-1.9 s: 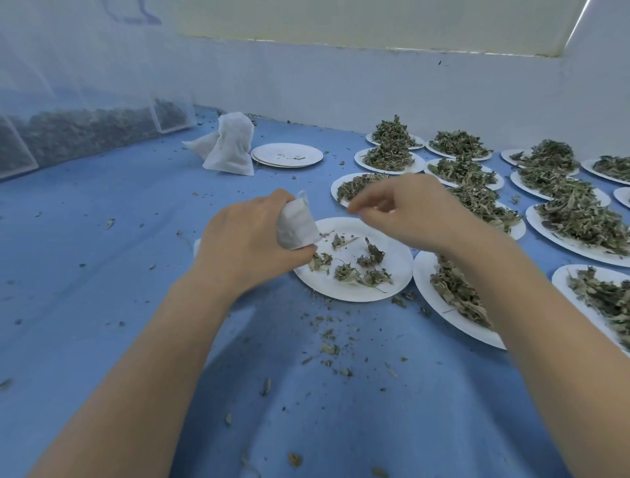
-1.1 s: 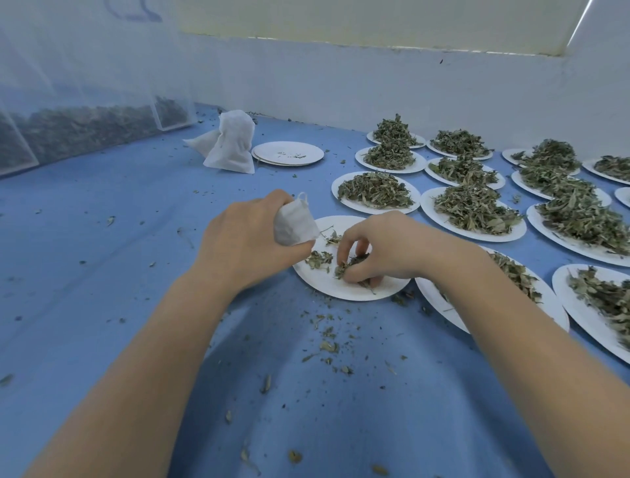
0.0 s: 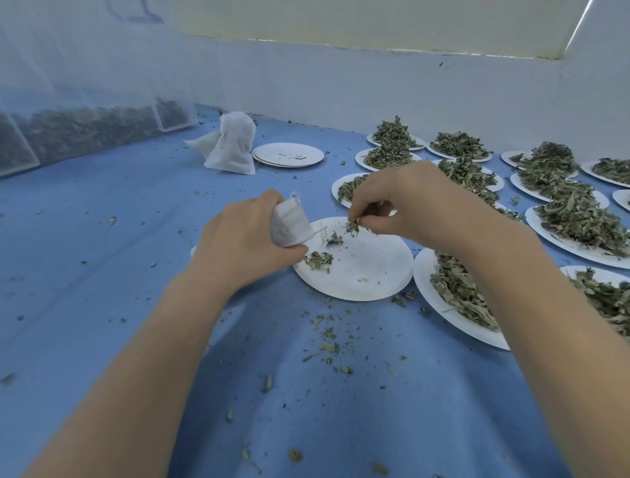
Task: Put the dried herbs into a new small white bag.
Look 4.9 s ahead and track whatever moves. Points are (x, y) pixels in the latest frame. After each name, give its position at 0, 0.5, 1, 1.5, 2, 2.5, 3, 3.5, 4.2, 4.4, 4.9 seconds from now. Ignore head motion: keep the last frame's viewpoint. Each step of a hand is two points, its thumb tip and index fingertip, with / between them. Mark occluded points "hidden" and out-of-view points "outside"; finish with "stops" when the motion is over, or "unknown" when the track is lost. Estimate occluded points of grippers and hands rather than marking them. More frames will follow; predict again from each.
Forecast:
small white bag: (289, 224) (315, 231) (317, 227) (318, 231) (320, 231) (319, 232) (320, 250) (301, 216) (278, 209) stops
small bunch of dried herbs: (358, 221) (340, 212) hidden hidden hidden hidden hidden hidden hidden hidden hidden
pinch of dried herbs: (319, 260) (319, 260) (319, 260) (319, 260) (319, 260) (319, 260) (319, 260) (319, 260) (325, 254) (324, 259) (345, 262)
left hand: (306, 244)/(285, 213) (336, 251)/(312, 221) (345, 243)/(320, 219) (344, 251)/(326, 211) (352, 259)/(333, 210) (364, 262)/(335, 215) (342, 260)/(334, 223) (307, 243)/(292, 186) (279, 228)/(267, 202) stops
right hand: (359, 216)/(345, 218) (323, 224)/(308, 218) (330, 227)/(304, 226) (331, 230)/(311, 227) (327, 222)/(307, 228) (318, 230)/(307, 230) (310, 257)/(327, 275) (340, 188)/(330, 195) (303, 262)/(298, 237) (312, 263)/(296, 257) (318, 269)/(310, 271)

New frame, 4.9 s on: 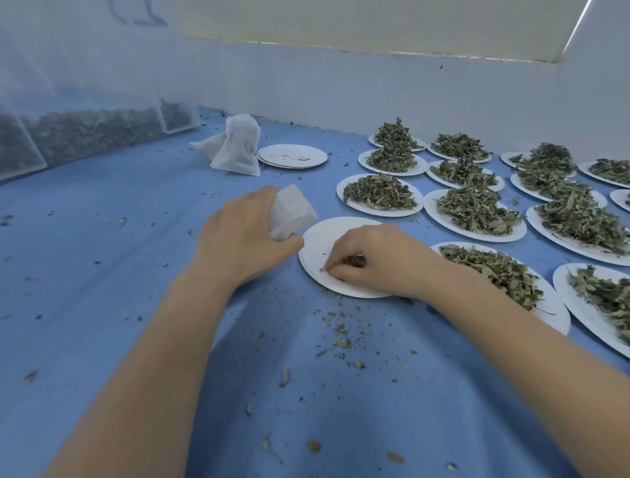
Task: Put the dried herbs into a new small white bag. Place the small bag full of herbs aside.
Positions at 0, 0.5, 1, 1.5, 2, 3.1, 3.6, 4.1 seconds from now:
small white bag: (289, 213) (292, 218) (297, 222) (316, 231) (301, 217) (241, 150) (243, 152) (265, 159)
white paper plate: (352, 257) (352, 257) (352, 257) (352, 257) (352, 257) (296, 138) (286, 154) (302, 154)
left hand: (291, 231)/(278, 205) (295, 239)/(282, 212) (301, 243)/(289, 214) (320, 257)/(313, 229) (307, 243)/(299, 196) (225, 121)/(235, 134) (257, 139)/(200, 114) (288, 144)/(262, 116)
right hand: (327, 268)/(319, 270) (340, 276)/(330, 269) (357, 249)/(345, 242) (323, 220)/(301, 216) (340, 231)/(345, 206) (275, 162)/(320, 139) (268, 157)/(309, 136) (279, 161)/(314, 135)

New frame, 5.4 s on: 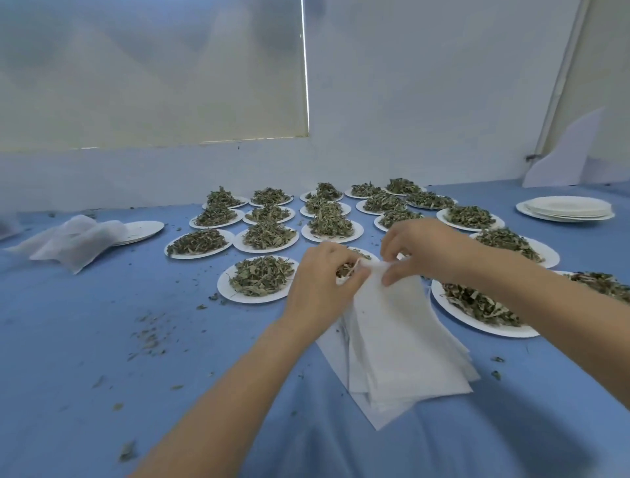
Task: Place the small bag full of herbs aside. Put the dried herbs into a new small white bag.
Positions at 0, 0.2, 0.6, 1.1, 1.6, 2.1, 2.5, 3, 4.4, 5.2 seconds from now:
small white bag: (399, 325) (359, 281) (287, 231) (240, 212) (213, 237) (202, 257) (218, 262) (223, 265) (232, 269) (238, 268)
heap of dried herbs: (262, 276) (262, 276) (262, 276) (262, 276) (262, 276) (262, 276) (262, 276) (256, 261) (256, 275) (258, 287)
left hand: (367, 263)/(363, 260) (344, 214)/(346, 221) (269, 163)/(278, 171) (240, 174)/(248, 175) (253, 263)/(242, 197) (200, 266)/(193, 232) (219, 272)/(223, 237) (230, 277)/(226, 243) (238, 279)/(231, 247) (247, 278)/(236, 255)
right hand: (374, 282)/(381, 270) (355, 237)/(385, 231) (277, 183)/(296, 183) (232, 202)/(269, 205) (235, 215)/(224, 225) (243, 246)/(259, 253) (257, 268)/(262, 259) (253, 242)/(247, 235) (246, 269)/(239, 259) (242, 263)/(232, 242)

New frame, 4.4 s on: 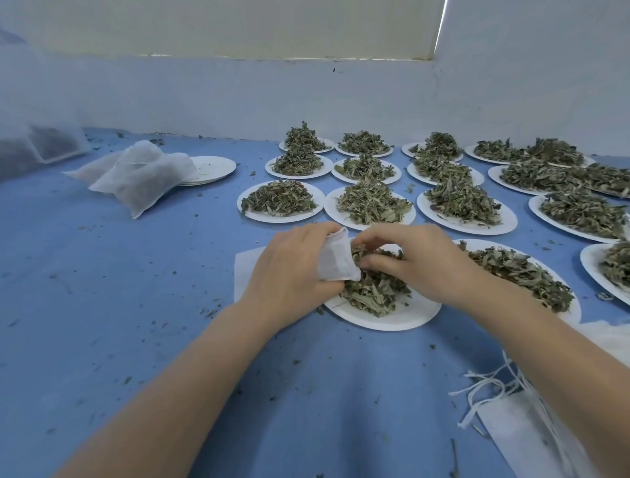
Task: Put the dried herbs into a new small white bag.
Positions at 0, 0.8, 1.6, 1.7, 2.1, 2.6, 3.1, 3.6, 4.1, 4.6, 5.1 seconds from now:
small white bag: (335, 257) (345, 259) (320, 250) (319, 249) (324, 254) (334, 249) (333, 246) (340, 259) (342, 261) (326, 255) (325, 252)
heap of dried herbs: (372, 276) (373, 296) (369, 281) (370, 279) (375, 229) (360, 241) (379, 293) (379, 293) (379, 293) (375, 279) (382, 261)
left hand: (342, 274)/(336, 223) (360, 279)/(343, 238) (332, 267)/(321, 218) (326, 268)/(316, 217) (330, 274)/(322, 221) (353, 268)/(333, 216) (358, 260)/(343, 217) (346, 273)/(339, 230) (359, 280)/(354, 222) (313, 276)/(320, 230) (305, 274)/(311, 228)
right hand: (357, 262)/(347, 245) (355, 256)/(354, 226) (359, 265)/(358, 255) (363, 263)/(360, 254) (367, 214)/(365, 205) (352, 246)/(347, 222) (361, 252)/(330, 239) (346, 253)/(337, 243) (348, 274)/(334, 269) (365, 315)/(372, 271) (386, 247)/(409, 260)

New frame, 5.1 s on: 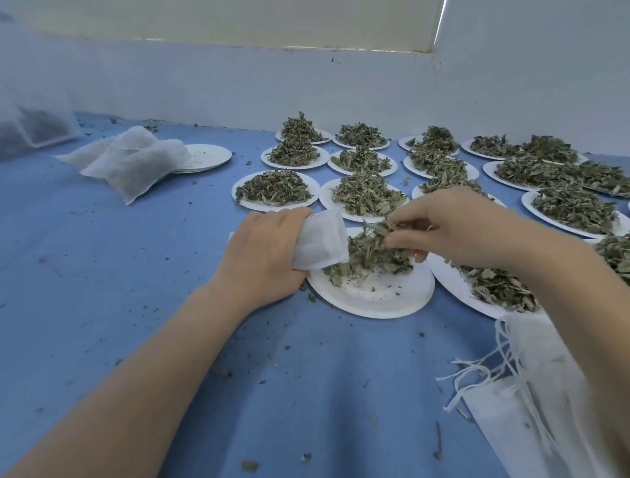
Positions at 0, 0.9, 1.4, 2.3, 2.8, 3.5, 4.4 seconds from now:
small white bag: (319, 240) (317, 231) (308, 223) (337, 245) (336, 234) (328, 229) (312, 219)
heap of dried herbs: (374, 248) (356, 225) (352, 213) (372, 270) (372, 270) (372, 270) (353, 261)
left hand: (298, 262)/(305, 217) (326, 254)/(320, 204) (324, 246)/(316, 201) (346, 258)/(338, 233) (346, 250)/(328, 212) (329, 247)/(318, 208) (325, 236)/(306, 202)
right hand: (379, 236)/(401, 249) (357, 227)/(347, 212) (366, 214)/(353, 203) (351, 241)/(334, 242) (351, 235)/(331, 214) (362, 211)/(363, 193) (349, 244)/(356, 244)

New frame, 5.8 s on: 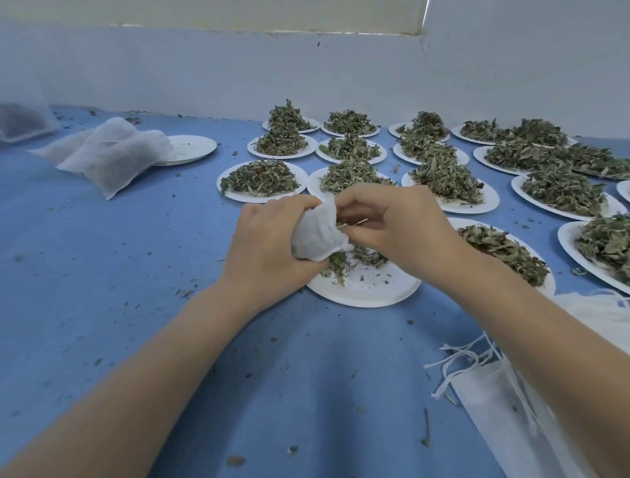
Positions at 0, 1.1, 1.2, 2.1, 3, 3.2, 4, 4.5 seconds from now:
small white bag: (317, 232) (312, 228) (320, 235) (291, 223) (287, 227) (289, 231) (310, 232) (312, 234)
heap of dried herbs: (346, 235) (357, 260) (357, 260) (328, 262) (338, 249) (354, 219) (341, 225) (363, 260)
left hand: (338, 246)/(323, 210) (337, 237)/(320, 202) (343, 244)/(325, 206) (294, 246)/(288, 188) (296, 249)/(287, 202) (291, 251)/(290, 209) (310, 257)/(322, 204) (334, 261)/(331, 216)
right hand: (340, 236)/(324, 218) (331, 229)/(323, 216) (334, 234)/(317, 220) (320, 255)/(306, 239) (334, 254)/(321, 246) (348, 224)/(337, 221) (335, 230)/(326, 230) (330, 237)/(304, 219)

